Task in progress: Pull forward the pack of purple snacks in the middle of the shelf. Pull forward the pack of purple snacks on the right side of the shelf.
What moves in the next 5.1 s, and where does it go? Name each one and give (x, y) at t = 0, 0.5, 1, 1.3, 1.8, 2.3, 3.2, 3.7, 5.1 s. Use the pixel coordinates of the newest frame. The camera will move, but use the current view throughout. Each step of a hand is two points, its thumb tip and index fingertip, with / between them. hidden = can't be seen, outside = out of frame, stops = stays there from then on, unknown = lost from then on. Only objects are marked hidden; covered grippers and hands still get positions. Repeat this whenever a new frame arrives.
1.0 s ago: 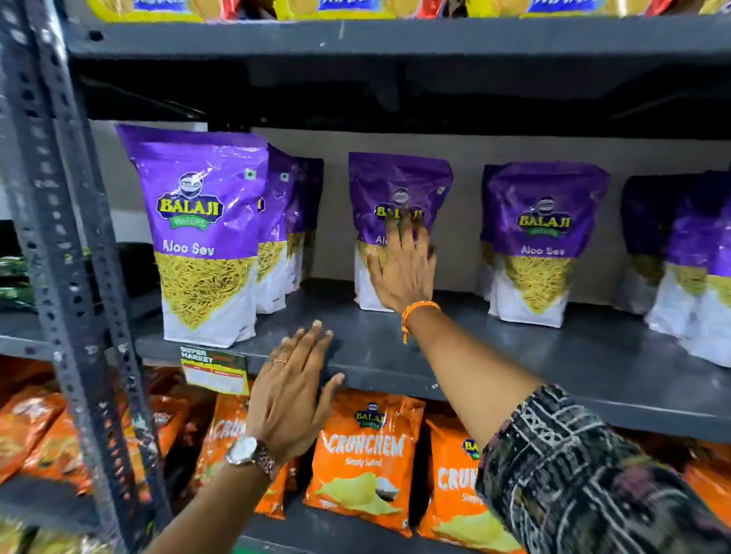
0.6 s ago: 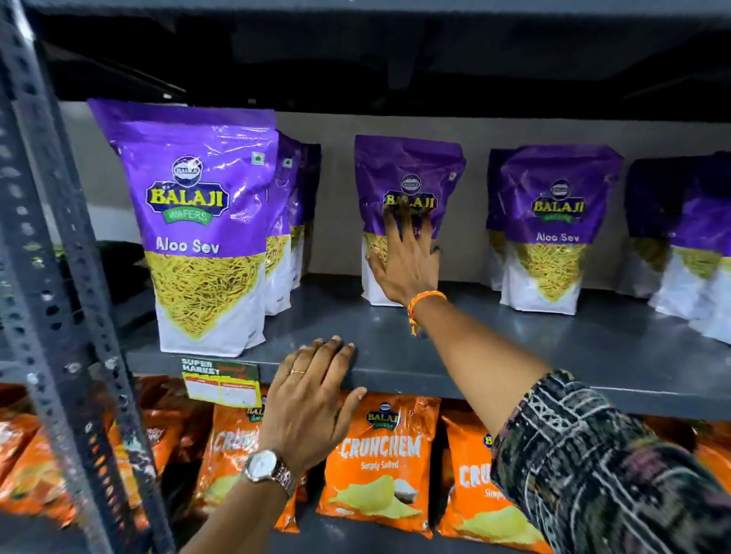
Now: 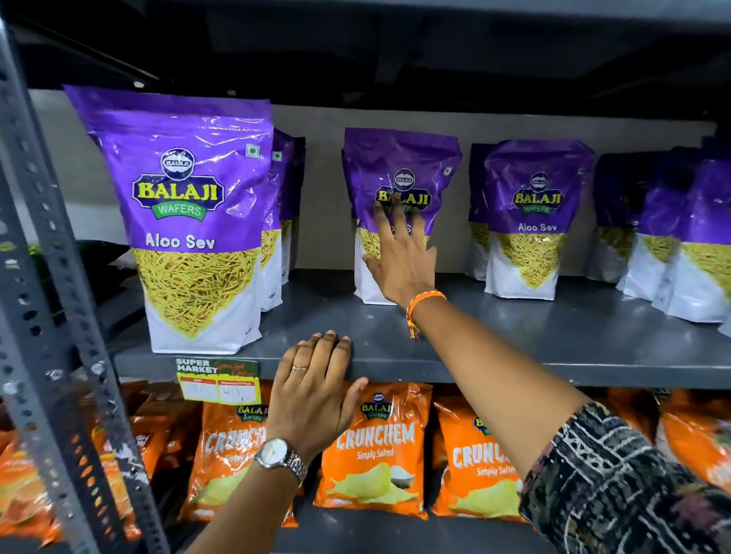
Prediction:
purple Balaji Aloo Sev pack: (400, 216) (415, 229) (433, 246) (422, 238) (416, 232) stops
purple Balaji Aloo Sev pack: (532, 220) (532, 220) (532, 220) (532, 220) (532, 220) (532, 220) (543, 220) (528, 220) (605, 239)
left hand: (360, 371)/(336, 343) (357, 374)/(336, 345) (348, 378)/(337, 347) (360, 370)/(336, 352) (359, 374)/(335, 347) (361, 375)/(336, 346) (525, 370)/(500, 325) (520, 374)/(483, 347) (523, 377)/(493, 352)
right hand: (367, 257)/(382, 206) (377, 282)/(395, 214) (377, 313)/(411, 235) (377, 304)/(400, 231) (374, 295)/(395, 231) (375, 297)/(394, 230) (539, 239)/(555, 194) (493, 261)/(529, 209) (578, 301)/(616, 230)

